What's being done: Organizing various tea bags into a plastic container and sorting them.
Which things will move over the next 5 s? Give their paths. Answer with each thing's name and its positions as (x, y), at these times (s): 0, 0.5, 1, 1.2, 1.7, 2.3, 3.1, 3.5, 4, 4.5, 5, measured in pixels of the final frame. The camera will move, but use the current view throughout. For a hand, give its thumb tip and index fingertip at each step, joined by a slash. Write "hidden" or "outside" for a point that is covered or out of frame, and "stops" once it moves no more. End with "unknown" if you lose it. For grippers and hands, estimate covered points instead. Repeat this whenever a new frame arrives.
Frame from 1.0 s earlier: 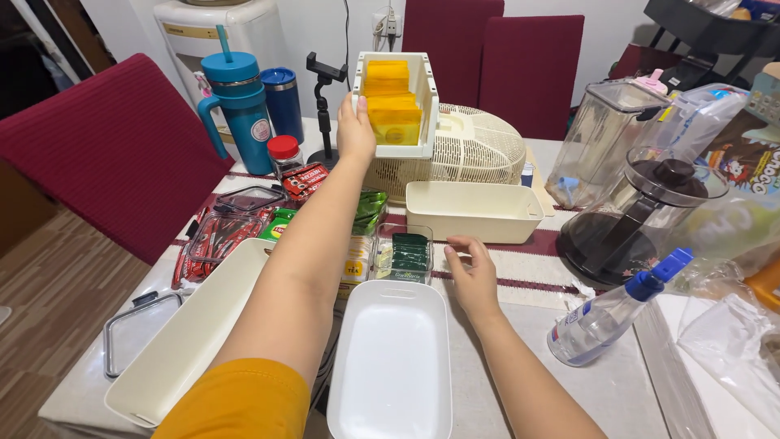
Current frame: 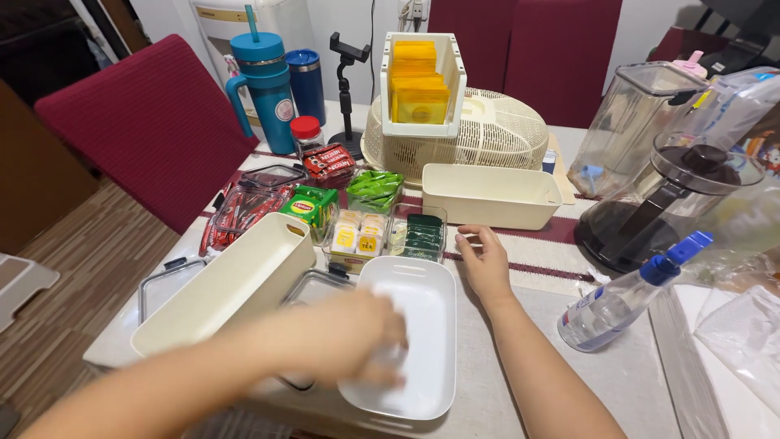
wide white plastic tray: (406, 335) (425, 342) (500, 290) (493, 295) (489, 305) stops
clear lid with black clips: (249, 207) (249, 207) (249, 207) (249, 207) (249, 207) (249, 207) (254, 214) (245, 211) (237, 142) (422, 163) (445, 166)
left hand: (396, 375)/(395, 340) (392, 437)/(419, 419) (473, 359)/(497, 348) (459, 298)/(463, 261) (395, 257)/(380, 209) (299, 297)/(271, 271) (221, 207)/(211, 209) (222, 189)/(216, 193) (220, 119)/(205, 117) (405, 126)/(401, 118) (274, 189)/(281, 177)
right hand: (458, 238)/(461, 231) (474, 230)/(468, 234) (531, 238)/(533, 218) (535, 250)/(522, 230) (537, 251)/(522, 230) (528, 246)/(528, 225) (494, 244)/(500, 226) (494, 246)/(499, 229) (492, 238)/(503, 216) (425, 168)/(434, 130) (449, 168)/(450, 151)

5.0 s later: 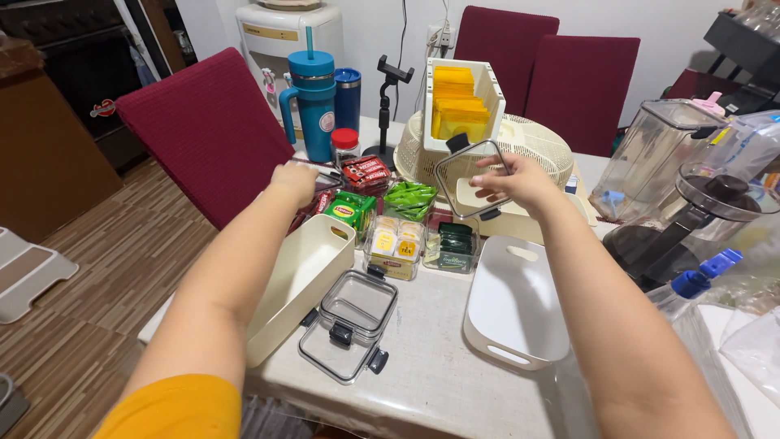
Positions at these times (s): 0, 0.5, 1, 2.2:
clear lid with black clips: (473, 179) (489, 187) (449, 185) (426, 220)
clear lid with black clips: (322, 177) (320, 170) (334, 165) (378, 195)
left hand: (306, 189)/(313, 179) (309, 185)/(311, 178) (325, 182)/(317, 172) (350, 206)/(363, 196)
right hand: (478, 180)/(479, 165) (494, 190)/(495, 176) (462, 194)/(461, 182) (442, 246)/(423, 215)

